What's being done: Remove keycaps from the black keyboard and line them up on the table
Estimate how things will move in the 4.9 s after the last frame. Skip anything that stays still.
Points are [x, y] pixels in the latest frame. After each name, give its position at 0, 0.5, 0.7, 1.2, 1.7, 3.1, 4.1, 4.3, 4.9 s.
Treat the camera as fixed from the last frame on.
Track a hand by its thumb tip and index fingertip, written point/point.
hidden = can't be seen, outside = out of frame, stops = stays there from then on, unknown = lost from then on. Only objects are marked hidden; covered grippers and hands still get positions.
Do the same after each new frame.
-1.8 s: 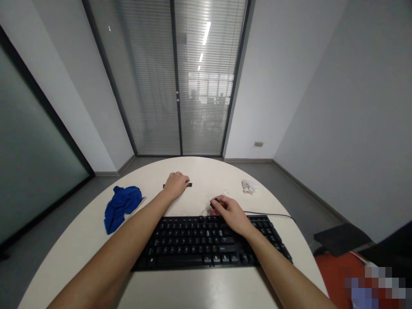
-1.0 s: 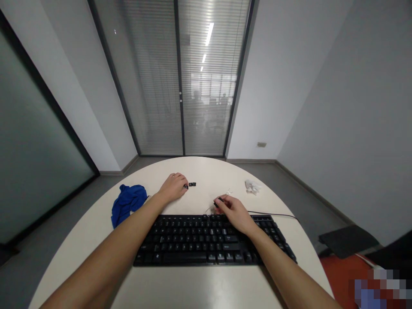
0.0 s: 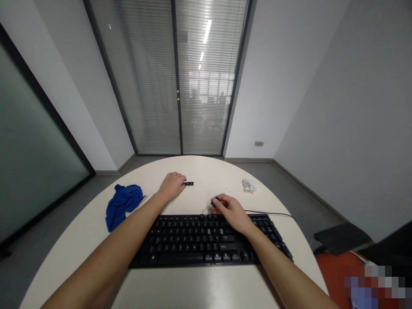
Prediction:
wire keycap puller with black handle: [215, 201] [215, 201] [215, 201] [211, 200] [201, 197] [197, 202] [198, 201] [201, 198] [199, 201]
left hand: [185, 185]/[186, 183] [184, 184]/[185, 183] [184, 185]/[186, 181] [192, 214]/[193, 215] [184, 215]/[187, 218] [183, 215]/[187, 217] [189, 217]/[190, 216] [189, 218]/[190, 217] [191, 221]/[190, 216]
right hand: [213, 199]/[212, 204] [213, 199]/[212, 204] [213, 199]/[212, 204] [208, 202]/[208, 207] [199, 199]/[199, 204] [194, 206]/[193, 212] [195, 203]/[195, 211] [197, 200]/[197, 208] [195, 204]/[193, 211]

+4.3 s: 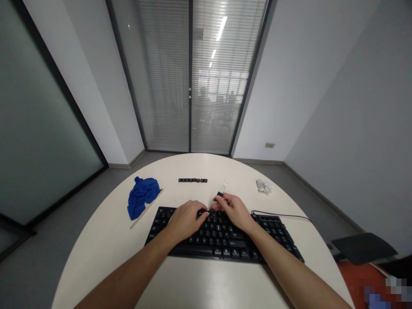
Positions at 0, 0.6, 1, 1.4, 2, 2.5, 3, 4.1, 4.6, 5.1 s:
wire keycap puller with black handle: [220, 195] [218, 198] [219, 200] [220, 198] [219, 198] [218, 198] [224, 194] [230, 198] stops
black keycap: [210, 209] [210, 209] [210, 210] [210, 210] [210, 211] [213, 214] [210, 210] [214, 194] [213, 180] [210, 180]
left hand: [208, 213]/[207, 212] [210, 216]/[208, 211] [209, 216]/[209, 211] [210, 216]/[209, 212] [209, 215]/[209, 212] [211, 217]/[216, 213] [209, 212]/[211, 210] [213, 195]/[214, 195] [213, 182]/[214, 182] [210, 181]/[211, 180]
right hand: [216, 196]/[215, 205] [215, 200]/[211, 206] [213, 202]/[211, 211] [214, 201]/[211, 207] [214, 201]/[211, 210] [214, 202]/[210, 208] [218, 197]/[215, 200] [225, 202]/[223, 205] stops

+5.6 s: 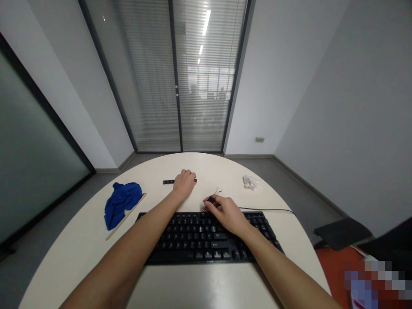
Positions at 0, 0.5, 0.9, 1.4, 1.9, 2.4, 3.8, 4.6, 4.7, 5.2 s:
black keycap: hidden hidden hidden hidden hidden [199, 214] [194, 208] [196, 214] [196, 214] [187, 205]
left hand: [196, 182]/[196, 179] [196, 191]/[197, 187] [195, 211]/[196, 214] [195, 212]/[196, 215] [197, 214]/[199, 216] [198, 214]/[200, 215] [194, 210]/[196, 201] [198, 215]/[203, 212] [199, 216]/[204, 213] [191, 206]/[192, 203]
right hand: [206, 203]/[204, 205] [206, 200]/[205, 206] [204, 201]/[204, 207] [200, 208]/[201, 213] [201, 204]/[204, 211] [202, 200]/[203, 207] [202, 202]/[199, 211] [202, 204]/[198, 197] [201, 204]/[198, 198] [204, 199]/[201, 198]

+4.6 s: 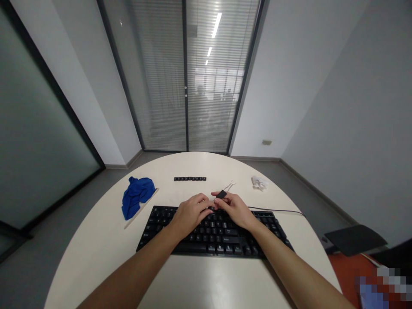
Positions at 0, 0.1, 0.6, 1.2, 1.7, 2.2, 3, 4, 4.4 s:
black keycap: [212, 208] [212, 208] [201, 200] [201, 200] [212, 190] [213, 179] [210, 179] stops
left hand: [211, 210]/[216, 207] [212, 211]/[216, 208] [203, 202]/[204, 199] [199, 203]/[200, 200] [210, 191]/[211, 190] [212, 181]/[213, 179] [208, 180]/[209, 178] [208, 209]/[208, 212] [207, 209]/[208, 212]
right hand: [215, 200]/[210, 194] [215, 200]/[210, 195] [217, 195]/[213, 194] [217, 195]/[214, 201] [218, 196]/[215, 204] [218, 195]/[213, 198] [218, 195]/[213, 199] [222, 196]/[217, 201] [218, 203]/[217, 212]

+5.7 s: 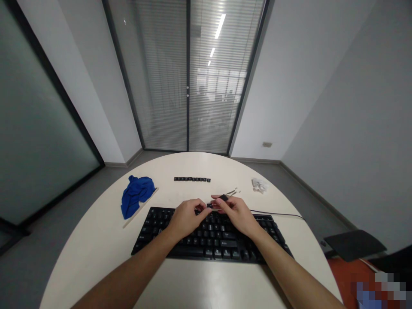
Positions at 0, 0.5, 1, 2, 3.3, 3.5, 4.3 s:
black keycap: [209, 205] [207, 205] [209, 204] [210, 210] [212, 194] [212, 195] [215, 180]
left hand: [210, 208]/[208, 211] [207, 209]/[204, 205] [208, 208]/[206, 204] [208, 213]/[213, 209] [212, 196]/[212, 194] [210, 197]/[211, 194] [216, 182]/[215, 181]

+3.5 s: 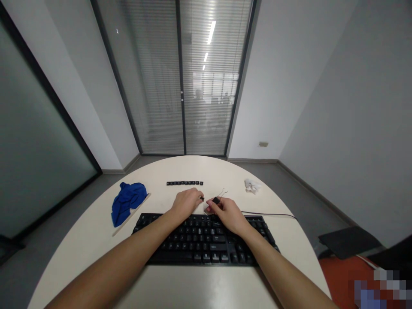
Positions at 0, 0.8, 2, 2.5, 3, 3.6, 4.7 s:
wire keycap puller with black handle: [216, 200] [216, 201] [220, 198] [215, 203] [213, 206] [218, 197] [209, 204]
black keycap: [202, 198] [206, 183] [203, 183] stops
black keycap: hidden hidden hidden hidden hidden [208, 212] [198, 213]
left hand: [201, 200]/[203, 197] [207, 184]/[207, 183] [203, 193]/[203, 191] [195, 213]/[195, 217] [193, 213]/[193, 217] [197, 215]/[196, 217] [196, 216]/[198, 212]
right hand: [208, 202]/[206, 207] [208, 202]/[206, 209] [212, 198]/[211, 209] [208, 208]/[210, 217] [207, 211]/[209, 218] [210, 200]/[210, 209] [200, 206]/[202, 218]

